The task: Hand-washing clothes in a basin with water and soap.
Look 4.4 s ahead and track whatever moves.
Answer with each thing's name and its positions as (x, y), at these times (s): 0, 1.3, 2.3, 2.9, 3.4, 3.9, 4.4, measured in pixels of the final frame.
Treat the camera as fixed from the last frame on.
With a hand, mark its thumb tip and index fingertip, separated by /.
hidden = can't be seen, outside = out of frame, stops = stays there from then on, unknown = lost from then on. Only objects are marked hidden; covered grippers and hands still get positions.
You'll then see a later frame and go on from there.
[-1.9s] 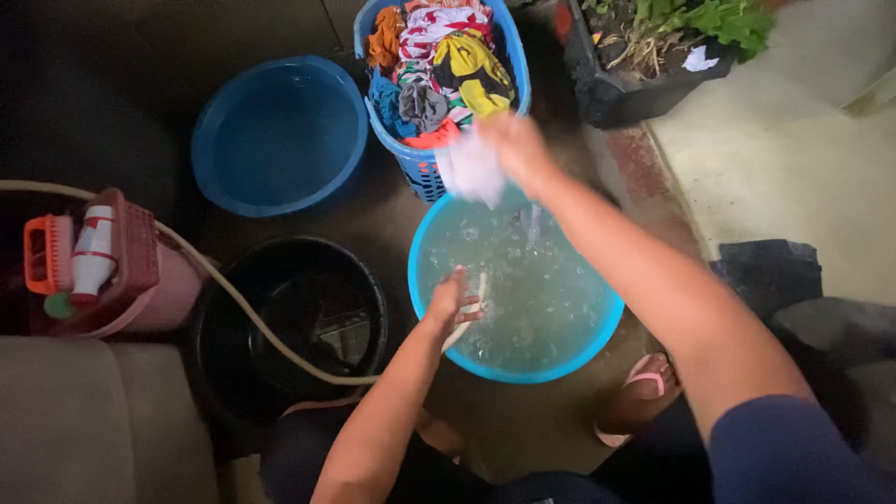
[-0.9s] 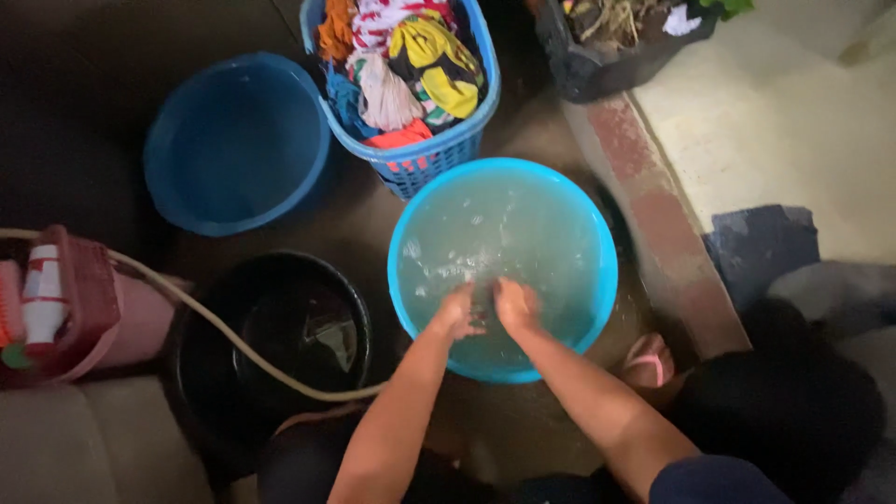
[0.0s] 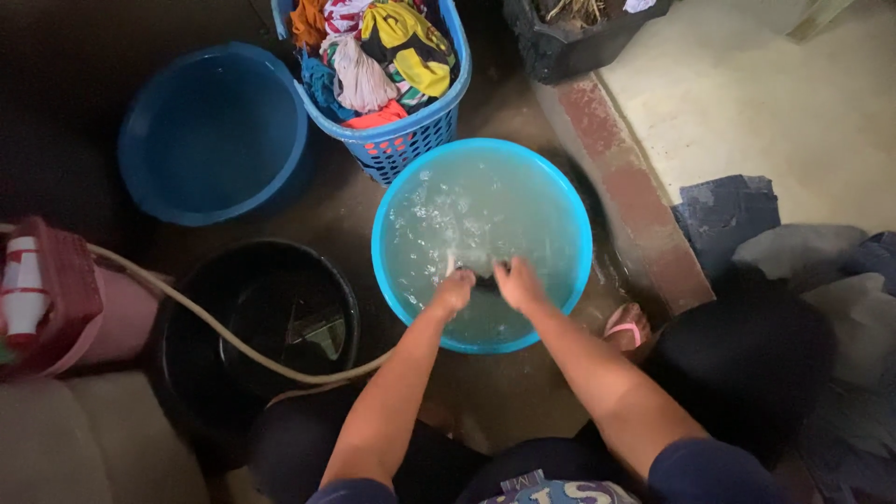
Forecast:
small gray cloth: (484, 281) (476, 248) (486, 239) (478, 237) (469, 298) (460, 285) (470, 281)
left hand: (472, 267)/(473, 270) (447, 233)/(454, 231) (458, 225)/(476, 226) (458, 233)/(465, 228) (449, 271)/(478, 285) (454, 257)/(468, 260) (458, 258)/(463, 263)
right hand: (495, 263)/(510, 266) (475, 256)/(477, 244) (498, 207)/(479, 219) (508, 212)/(505, 214) (471, 288)/(476, 278) (454, 242)/(460, 267) (472, 250)/(479, 246)

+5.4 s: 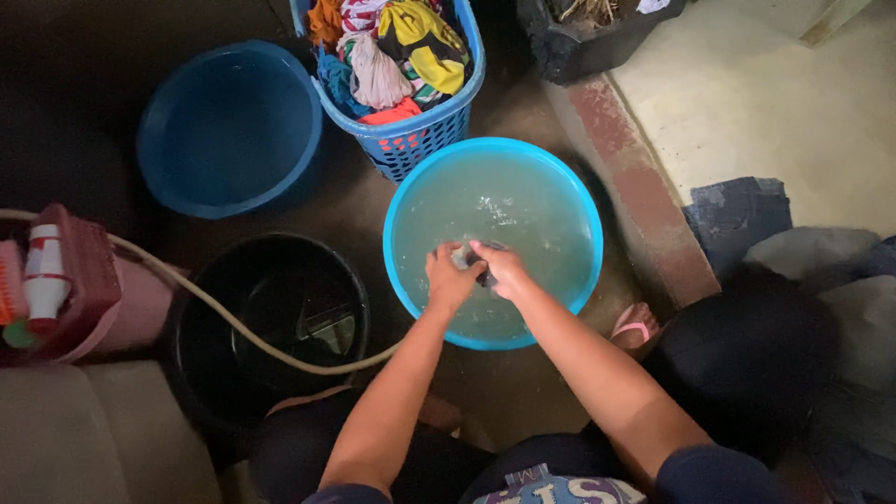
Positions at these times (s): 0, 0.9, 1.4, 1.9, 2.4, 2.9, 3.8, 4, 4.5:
small gray cloth: (475, 260) (375, 48) stops
turquoise plastic basin: (493, 242) (492, 238) (488, 232) (505, 249) (511, 281) (524, 293) (516, 278) (514, 273) (488, 258)
left hand: (480, 264)/(455, 245) (436, 301)/(432, 295) (425, 293)/(426, 290) (425, 324)/(433, 314) (435, 310)/(431, 314) (451, 309)/(434, 315) (442, 321)/(423, 335) (439, 319)/(419, 335) (438, 293)/(433, 296)
right hand: (475, 244)/(470, 243) (445, 130)/(454, 112) (560, 281)/(563, 279) (558, 317)/(565, 318) (572, 351)/(570, 350) (590, 361)/(591, 360) (583, 327)/(587, 323) (579, 321)/(590, 319) (539, 270)/(551, 248)

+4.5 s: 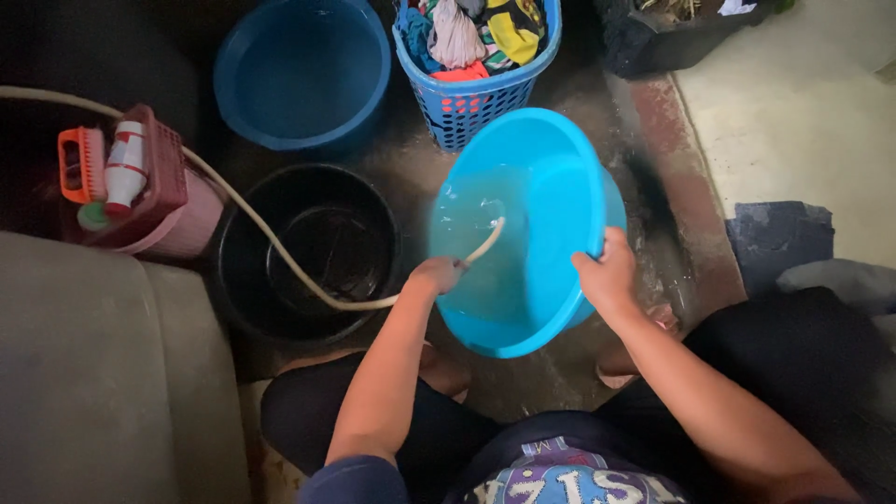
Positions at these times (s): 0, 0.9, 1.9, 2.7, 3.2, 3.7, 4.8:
turquoise plastic basin: (529, 232) (525, 204) (544, 219) (518, 235) (544, 191) (570, 179) (530, 226)
left hand: (468, 263)/(461, 265) (486, 238)/(476, 248) (479, 234)/(468, 242) (508, 239)/(501, 240) (497, 238)/(486, 241) (493, 238)/(485, 236) (470, 254)/(490, 223)
right hand: (576, 253)/(592, 234) (562, 213)/(554, 192) (608, 193)/(605, 169) (630, 259)/(631, 230) (644, 204)/(643, 188) (638, 217)/(622, 209) (604, 271)/(605, 263)

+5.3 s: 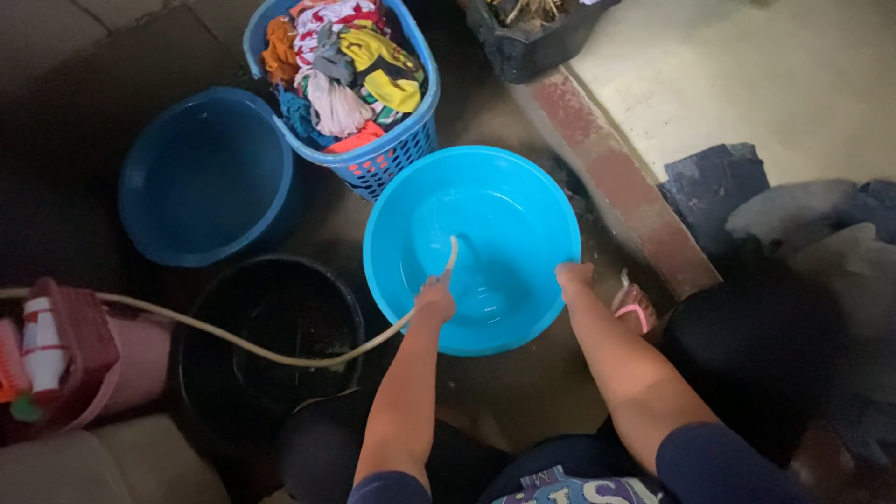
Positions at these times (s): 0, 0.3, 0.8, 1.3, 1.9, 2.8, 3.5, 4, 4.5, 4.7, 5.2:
beige water hose: (245, 344) (238, 358) (238, 329) (238, 329) (238, 329) (238, 329) (238, 329) (315, 302) (389, 277) (409, 278) (490, 282)
white plastic dipper: hidden hidden outside outside (832, 80) (228, 183) (210, 187) stops
left hand: (443, 297)/(446, 268) (458, 289)/(455, 267) (502, 262)/(504, 242) (507, 273)/(505, 255) (490, 259)/(486, 242) (311, 267)/(301, 257) (402, 195)/(403, 192) unknown
right hand: (559, 268)/(578, 263) (550, 242)/(566, 232) (719, 163)/(735, 146) (850, 282)/(886, 284) (774, 167)/(791, 153) (274, 220)/(269, 201) (420, 196)/(413, 163) (759, 245)/(783, 227) (823, 313)/outside (808, 324)/outside (860, 319)/(883, 323)

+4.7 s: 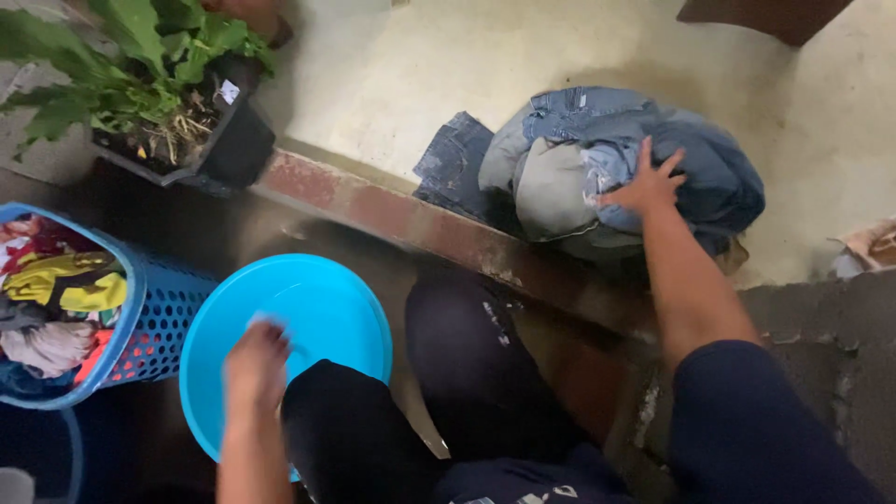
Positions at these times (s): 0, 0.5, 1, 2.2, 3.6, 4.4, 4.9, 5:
beige water hose: (279, 415) (305, 388) stops
ripped blue denim garment: (658, 157) (634, 149) (559, 173) (300, 365) stops
light gray-khaki garment: (553, 192) (553, 192) (553, 192) (553, 192) (456, 126) (187, 339) (319, 343) (319, 343)
left hand: (264, 325)/(275, 326) (504, 185)/(500, 197) (479, 172)/(491, 177) (298, 388)/(255, 358) (430, 149)/(459, 149) (160, 362)/(120, 348) (319, 278)/(291, 271) (362, 241)/(338, 229)
right hand: (598, 200)/(650, 137) (618, 174)/(633, 164) (523, 243)/(537, 226) (379, 252)/(368, 237) (485, 192)/(493, 142) (286, 348)/(251, 309) (424, 219)/(408, 175) (470, 200)/(464, 155)

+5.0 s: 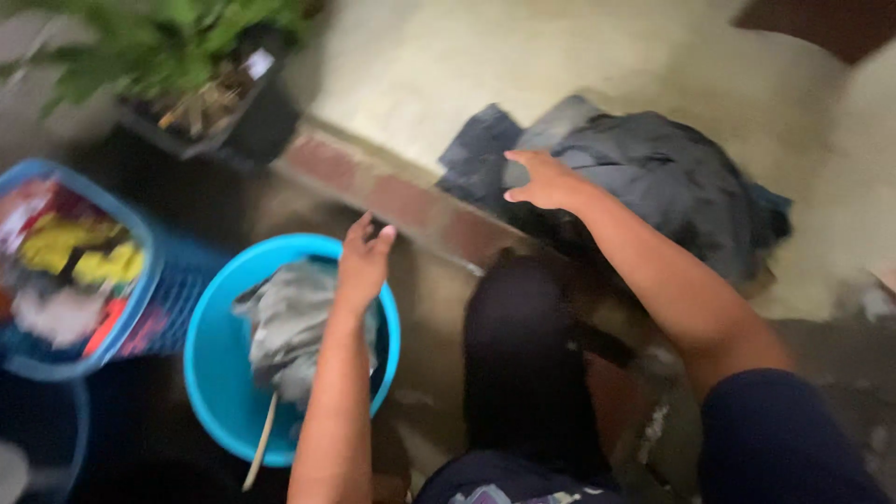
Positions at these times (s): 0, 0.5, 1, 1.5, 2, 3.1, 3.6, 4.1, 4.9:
dark gray trousers: (658, 189) (658, 189) (608, 197) (544, 209) (372, 149) (162, 300) (266, 253) (251, 239) (325, 297)
left hand: (391, 231)/(367, 215) (626, 214)/(608, 185) (550, 209)/(531, 207) (508, 191)/(525, 175) (245, 172)/(244, 127) outside (132, 322)/(82, 301) (139, 336)/(119, 316) (378, 366)/(351, 326)
right hand: (507, 202)/(506, 155) (639, 209)/(696, 189) (553, 273)/(554, 245) (603, 224)/(606, 207) (528, 175)/(539, 136) (309, 299)/(249, 176) (296, 227)/(289, 222) (345, 265)/(361, 228) (337, 345)/(331, 295)

